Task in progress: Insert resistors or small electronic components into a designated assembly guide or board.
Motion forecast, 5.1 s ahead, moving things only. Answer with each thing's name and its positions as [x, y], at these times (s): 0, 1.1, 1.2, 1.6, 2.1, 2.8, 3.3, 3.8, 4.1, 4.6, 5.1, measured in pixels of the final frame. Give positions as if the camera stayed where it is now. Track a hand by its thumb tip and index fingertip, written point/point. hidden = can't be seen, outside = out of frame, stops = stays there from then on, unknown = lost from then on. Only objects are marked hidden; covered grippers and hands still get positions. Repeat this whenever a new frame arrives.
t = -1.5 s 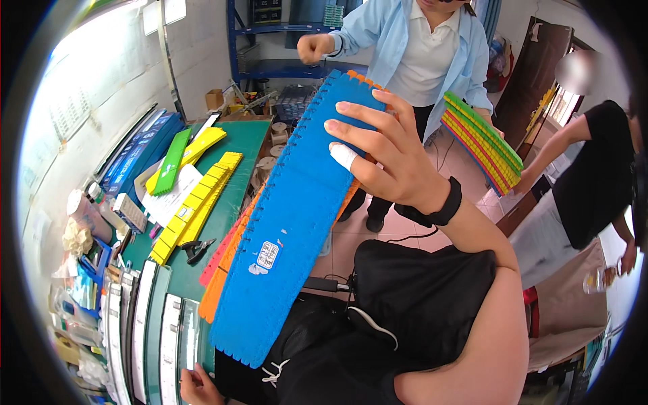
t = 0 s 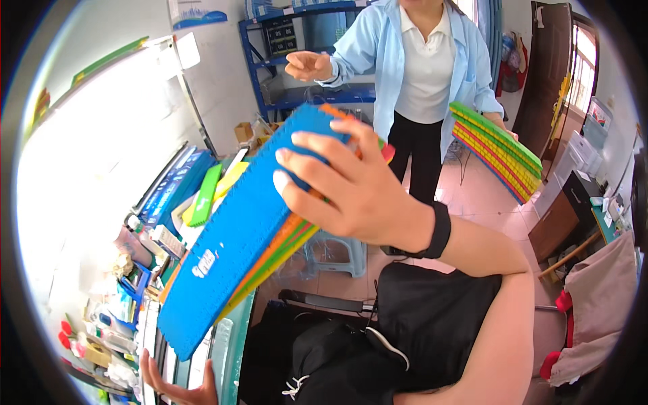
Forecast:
stack of colored foam boards: [253, 225] [250, 251] [254, 249] [257, 247] [265, 245] [228, 253] [246, 300] [254, 335] [251, 328] [257, 320] [251, 308]
left hand: [202, 358]/[148, 360] [223, 303]/[197, 288] [217, 306]/[190, 291] [214, 312]/[187, 295] [221, 306]/[191, 295] [188, 325]/[156, 312] [186, 332]/[171, 327] [213, 344]/[204, 345] [223, 336]/[210, 335] [227, 328]/[214, 325] [219, 313]/[199, 308]
right hand: [300, 190]/[292, 184] [304, 256]/[282, 227] [316, 203]/[309, 166] [327, 97]/[331, 112] [324, 105]/[321, 125] [316, 162]/[315, 168] [263, 165]/[264, 168] [159, 296]/[173, 285] [154, 311]/[171, 309] [165, 317]/[182, 314] [173, 298]/[178, 297]

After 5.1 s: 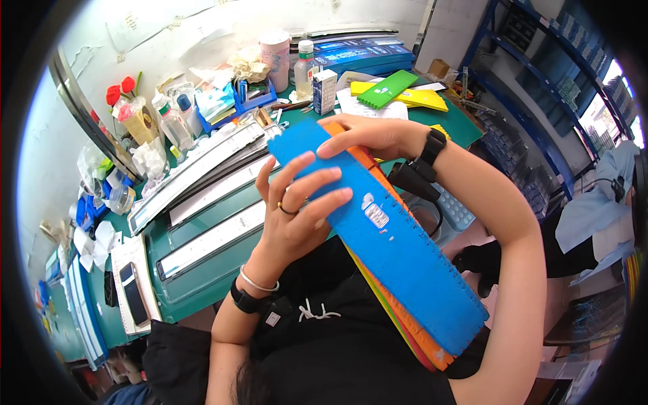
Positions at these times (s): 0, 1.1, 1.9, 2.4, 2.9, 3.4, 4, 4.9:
stack of colored foam boards: [390, 238] [350, 160] [393, 220] [505, 253] [482, 269] [493, 316] [539, 290] [526, 288]
left hand: [343, 207]/[346, 193] [258, 187]/[242, 160] [345, 213]/[305, 159] [341, 237]/[330, 182] [329, 255]/[335, 209] [362, 231]/[384, 197] [409, 220]/[435, 203] [384, 238]/[381, 236]
right hand: [317, 153]/[309, 152] [432, 120]/[435, 114] [495, 177]/[491, 167] [558, 213]/[546, 209] [523, 235]/[520, 235] [524, 279]/[514, 271] [540, 201]/[527, 199] [556, 224]/[540, 217]

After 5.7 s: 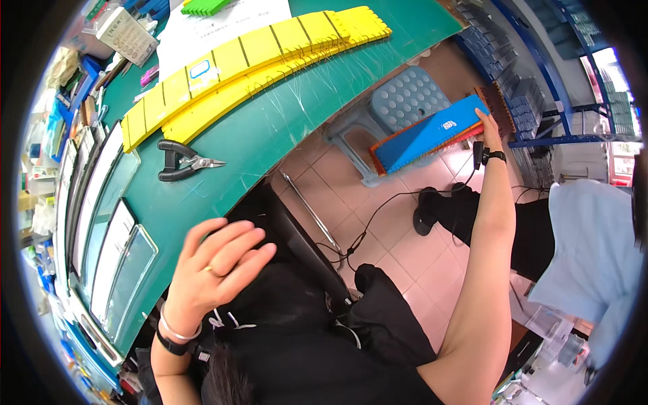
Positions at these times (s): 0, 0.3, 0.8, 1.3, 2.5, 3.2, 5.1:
stack of colored foam boards: [430, 135] [432, 134] [431, 140] [396, 145] [338, 162] stops
left hand: [244, 258]/[266, 244] [179, 240]/[205, 205] [172, 237]/[203, 198] [177, 234]/[205, 200] [180, 291]/[159, 273] [134, 312]/[131, 311] [170, 356]/[164, 354]
right hand: [477, 108]/[475, 105] [471, 101]/[473, 105] [460, 101]/[462, 106] [431, 102]/[434, 107] [433, 268]/[444, 230] unknown

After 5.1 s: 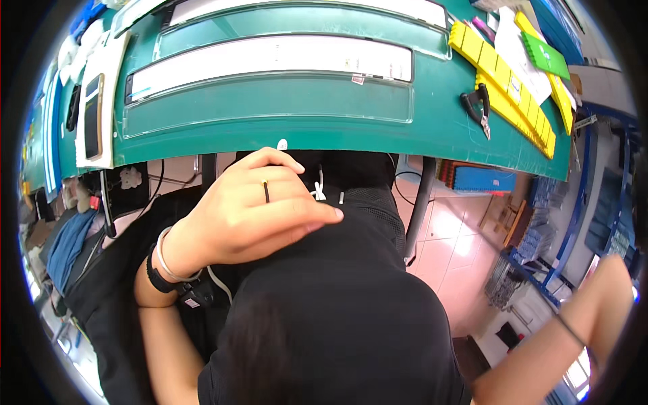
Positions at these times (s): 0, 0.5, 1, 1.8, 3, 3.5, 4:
left hand: [311, 220]/[329, 216] [55, 246]/[109, 306] [95, 289]/[113, 314] [122, 217]/[149, 198] [257, 140]/[257, 130] [260, 140]/[259, 130] [257, 135]/[256, 126]

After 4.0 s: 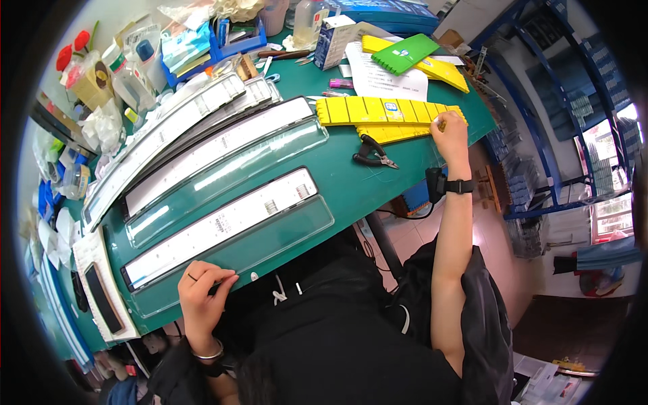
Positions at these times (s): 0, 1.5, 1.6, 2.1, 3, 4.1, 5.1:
small fishhook with thin line: hidden hidden [476, 132] [294, 309] [187, 271] [177, 259] [178, 259]
left hand: [231, 278]/[227, 273] [232, 276]/[225, 271] [235, 281]/[224, 266] [288, 320]/[292, 257] [129, 303]/[134, 301] [126, 285]/[113, 282] [133, 279]/[128, 276]
right hand: [435, 123]/[438, 123] [449, 113]/[452, 112] [476, 137]/[477, 137] [308, 310]/[309, 304] [282, 203]/[289, 207] [260, 239]/[258, 237] [258, 236]/[257, 235]

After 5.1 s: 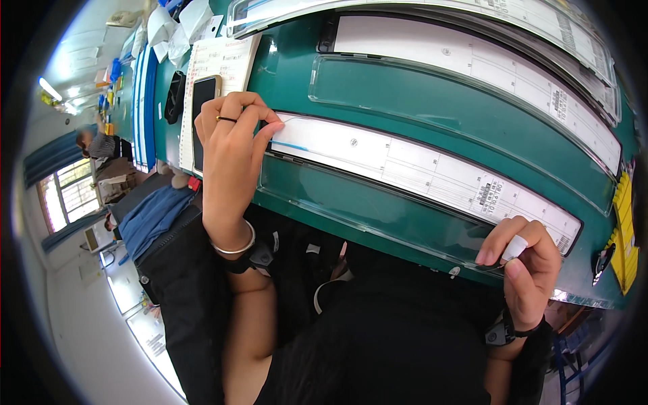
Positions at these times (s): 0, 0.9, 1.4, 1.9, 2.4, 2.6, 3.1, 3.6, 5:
small fishhook with thin line: [385, 174] [383, 181] [383, 180] [382, 173] [381, 173] [381, 174] [384, 176] [380, 175] [534, 215]
left hand: [272, 127]/[265, 121] [270, 126]/[267, 119] [248, 128]/[246, 126] [252, 121]/[246, 112] [255, 118]/[245, 111] [256, 118]/[236, 111] [256, 121]/[239, 139] [253, 124]/[240, 149] [507, 192]/[517, 192]
right hand: [510, 261]/[508, 257] [516, 260]/[515, 259] [509, 261]/[512, 259] [509, 262]/[510, 258] [507, 264]/[507, 259] [506, 265]/[507, 260] [506, 267]/[507, 262] [504, 266]/[504, 260] [577, 224]/[583, 219]

